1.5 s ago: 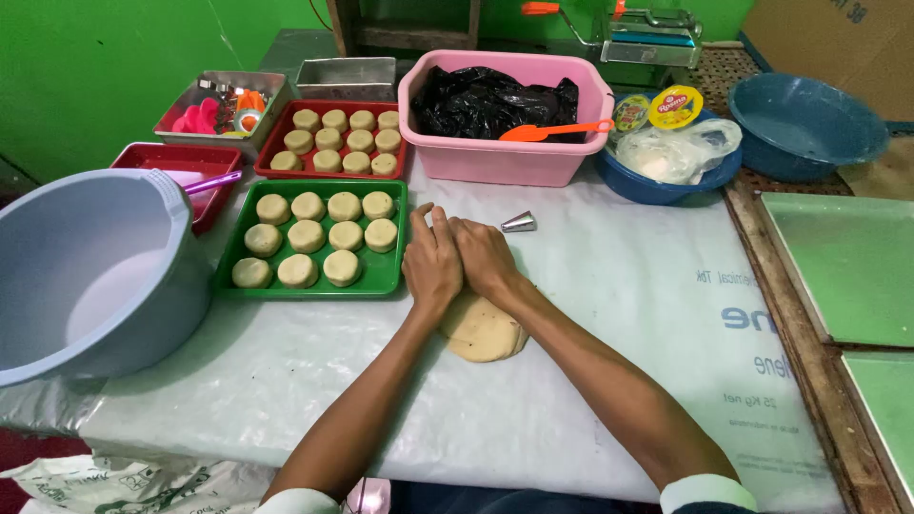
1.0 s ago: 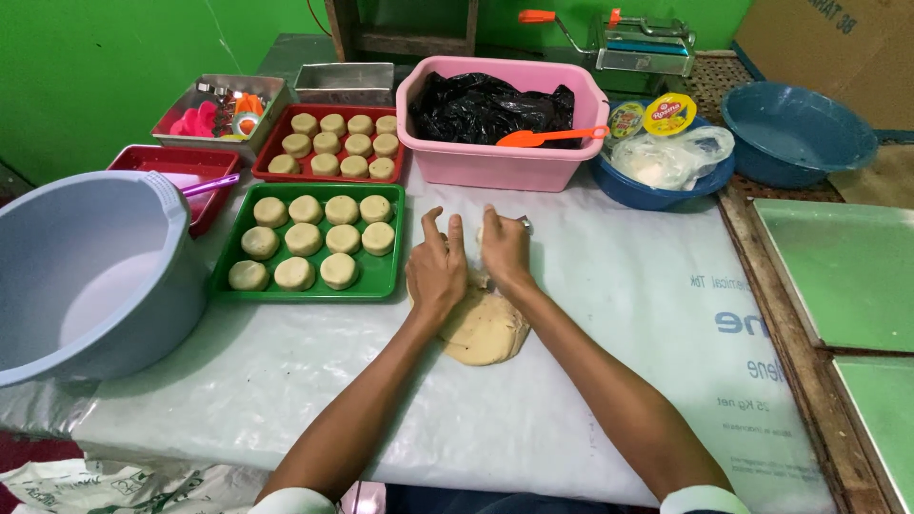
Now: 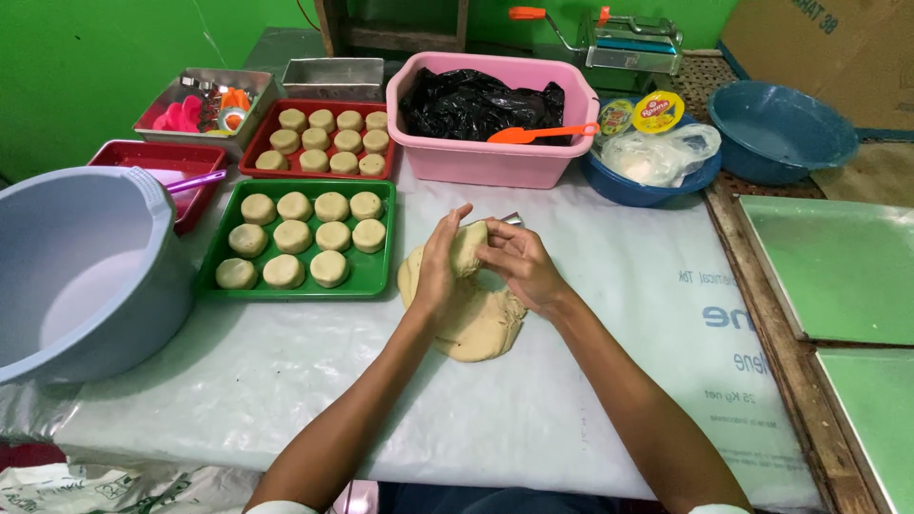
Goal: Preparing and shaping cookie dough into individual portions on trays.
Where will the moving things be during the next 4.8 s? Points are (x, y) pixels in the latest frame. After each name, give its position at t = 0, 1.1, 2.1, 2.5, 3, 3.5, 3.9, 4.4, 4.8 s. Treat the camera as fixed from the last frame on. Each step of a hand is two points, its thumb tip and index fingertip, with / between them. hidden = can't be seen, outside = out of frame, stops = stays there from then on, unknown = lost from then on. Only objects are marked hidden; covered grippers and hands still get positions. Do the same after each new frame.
small lump of cookie dough: (468, 248) (487, 232) (523, 236) (532, 234) (526, 246) (503, 247) (512, 249) (530, 256) (523, 261)
left hand: (448, 217)/(465, 207) (472, 229)/(455, 210) (475, 242)/(455, 204) (476, 240)/(457, 205) (481, 243)/(438, 198) (484, 257)/(441, 190) (485, 254)/(451, 200) (475, 284)/(477, 232) (468, 272)/(461, 227)
right hand: (480, 250)/(471, 227) (502, 223)/(493, 212) (529, 204)/(515, 202) (537, 194)/(526, 232) (524, 205)/(515, 227) (480, 240)/(476, 235) (495, 223)/(485, 234) (526, 207)/(534, 243) (516, 204)/(534, 248)

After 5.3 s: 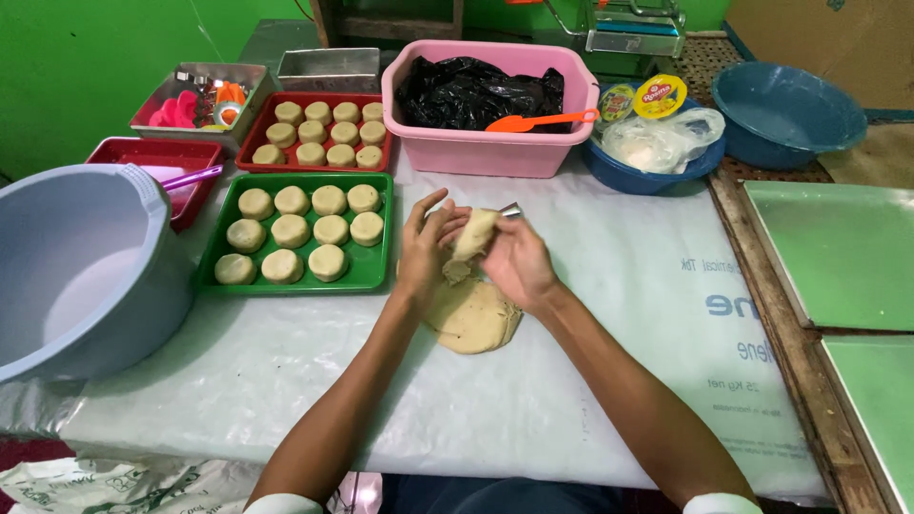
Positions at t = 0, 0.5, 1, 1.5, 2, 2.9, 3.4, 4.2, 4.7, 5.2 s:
small lump of cookie dough: (471, 241) (447, 253) (420, 251) (416, 251) (424, 255) (426, 255) (442, 264) (430, 262) (423, 259) (429, 255)
left hand: (448, 201)/(444, 189) (454, 207)/(453, 197) (387, 194)/(417, 208) (381, 195)/(422, 209) (390, 198)/(432, 216) (424, 204)/(434, 205) (445, 211)/(448, 222) (422, 202)/(430, 227) (403, 204)/(425, 222) (430, 201)/(421, 208)
right hand: (496, 218)/(470, 202) (447, 247)/(452, 240) (448, 265)/(436, 251) (461, 276)/(458, 256) (467, 269)/(458, 259) (474, 230)/(476, 217) (449, 252)/(445, 235) (466, 241)/(467, 219) (459, 280)/(452, 271) (457, 274)/(453, 267)

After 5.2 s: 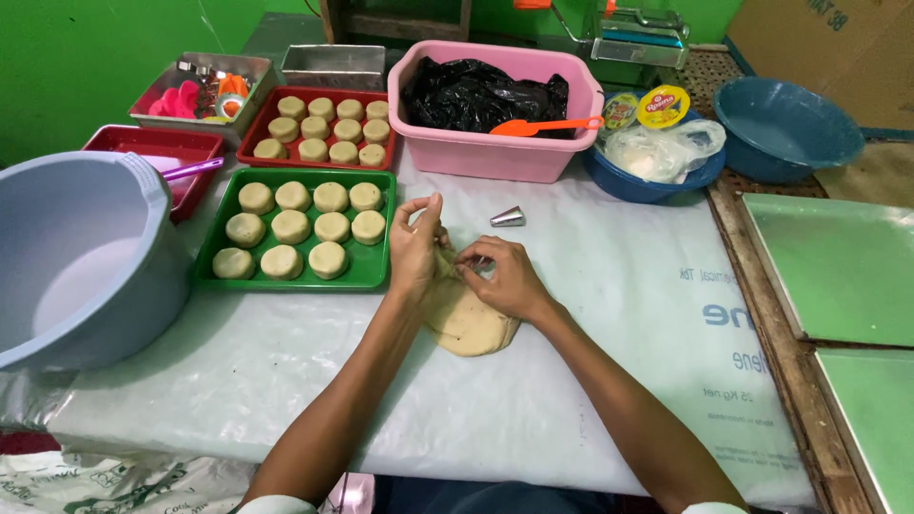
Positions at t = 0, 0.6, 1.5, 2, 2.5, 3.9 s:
small lump of cookie dough: (436, 251) (434, 253) (477, 258) (507, 261) (452, 256) (438, 240)
left hand: (439, 197)/(429, 204) (405, 197)/(424, 210) (427, 201)/(477, 207) (437, 203)/(484, 201) (446, 207)/(465, 195) (465, 226)/(462, 225)
right hand: (463, 271)/(460, 264) (475, 242)/(470, 240) (489, 234)/(473, 247) (515, 220)/(494, 274) (452, 263)/(443, 230) (477, 280)/(479, 279)

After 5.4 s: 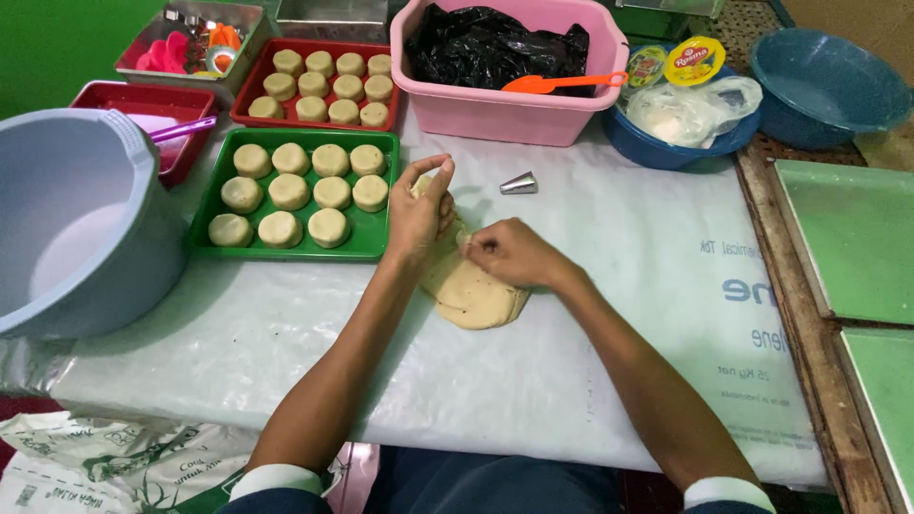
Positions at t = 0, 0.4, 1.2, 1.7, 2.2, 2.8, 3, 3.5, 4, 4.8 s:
small lump of cookie dough: (424, 190) (428, 191) (436, 193) (439, 196) (440, 197) (467, 206) (462, 203) (462, 203) (464, 202) (459, 212)
left hand: (447, 164)/(445, 160) (449, 165)/(457, 182) (454, 168)/(461, 174) (456, 171)/(464, 179) (460, 173)/(464, 182) (497, 195)/(474, 182) (495, 190)/(476, 167) (486, 199)/(463, 171) (479, 209)/(467, 161) (439, 161)/(472, 169)
right hand: (471, 258)/(487, 269) (446, 277)/(481, 276) (487, 259)/(480, 237) (484, 252)/(477, 240) (500, 229)/(496, 214) (487, 227)/(494, 216) (504, 203)/(505, 207) (530, 191)/(526, 197) (536, 186)/(533, 193) (501, 219)/(505, 189)

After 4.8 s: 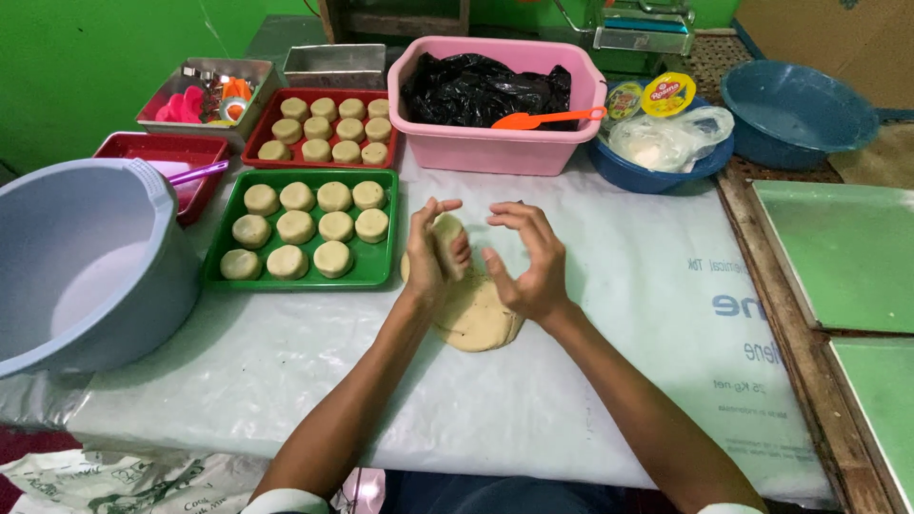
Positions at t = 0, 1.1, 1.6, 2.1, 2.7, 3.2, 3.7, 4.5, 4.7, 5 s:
small lump of cookie dough: (448, 243) (532, 261) (463, 268) (468, 245) (464, 243) (473, 248) (471, 248) (463, 244) (454, 242) (455, 244)
left hand: (426, 197)/(459, 203) (442, 203)/(498, 214) (446, 211)/(474, 199) (501, 233)/(492, 202) (483, 223)/(491, 206) (494, 243)/(501, 215) (492, 253)/(478, 195) (497, 239)/(494, 207) (457, 229)/(466, 189) (455, 231)/(468, 191)
right hand: (484, 248)/(487, 220) (496, 220)/(489, 273) (437, 290)/(446, 241) (498, 239)/(512, 183) (506, 243)/(497, 214) (491, 237)/(481, 232) (476, 254)/(469, 237) (517, 208)/(514, 200) (491, 244)/(487, 236) (477, 276)/(467, 267)

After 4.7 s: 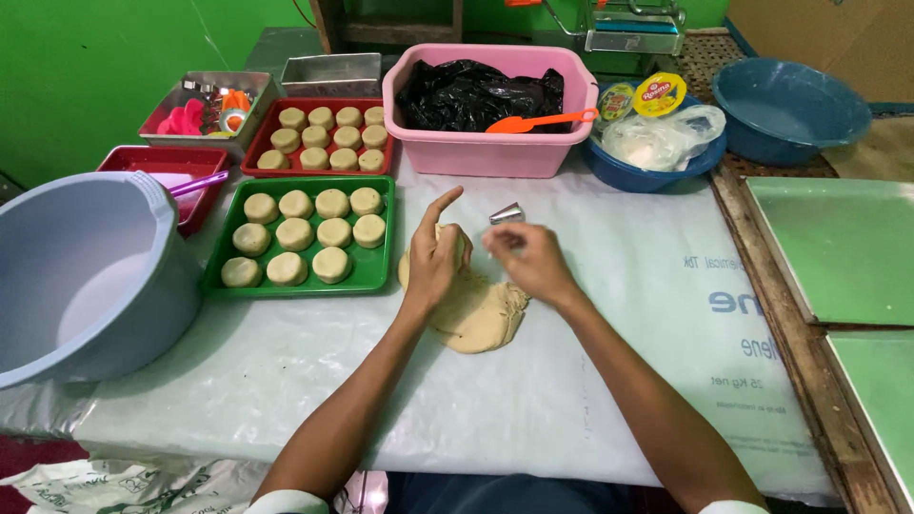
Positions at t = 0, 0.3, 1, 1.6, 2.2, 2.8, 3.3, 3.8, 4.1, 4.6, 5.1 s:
small lump of cookie dough: (450, 243) (452, 245) (457, 248) (456, 252) (531, 253) (489, 259) (473, 247) (461, 251) (446, 245) (457, 266) (469, 291)
left hand: (453, 230)/(461, 190) (451, 231)/(462, 192) (472, 239)/(490, 216) (436, 220)/(466, 204) (433, 200)/(466, 214) (439, 213)/(480, 216) (499, 237)/(491, 199) (486, 246)/(492, 218) (465, 233)/(477, 214) (446, 216)/(486, 221) (429, 222)/(483, 204)
right hand: (487, 243)/(483, 236) (474, 276)/(464, 268) (471, 290)/(485, 292) (489, 238)/(487, 220) (504, 223)/(494, 240) (476, 249)/(469, 261) (481, 244)/(500, 188) (490, 250)/(490, 211) (484, 252)/(474, 224) (490, 253)/(489, 255) (434, 319)/(441, 238)

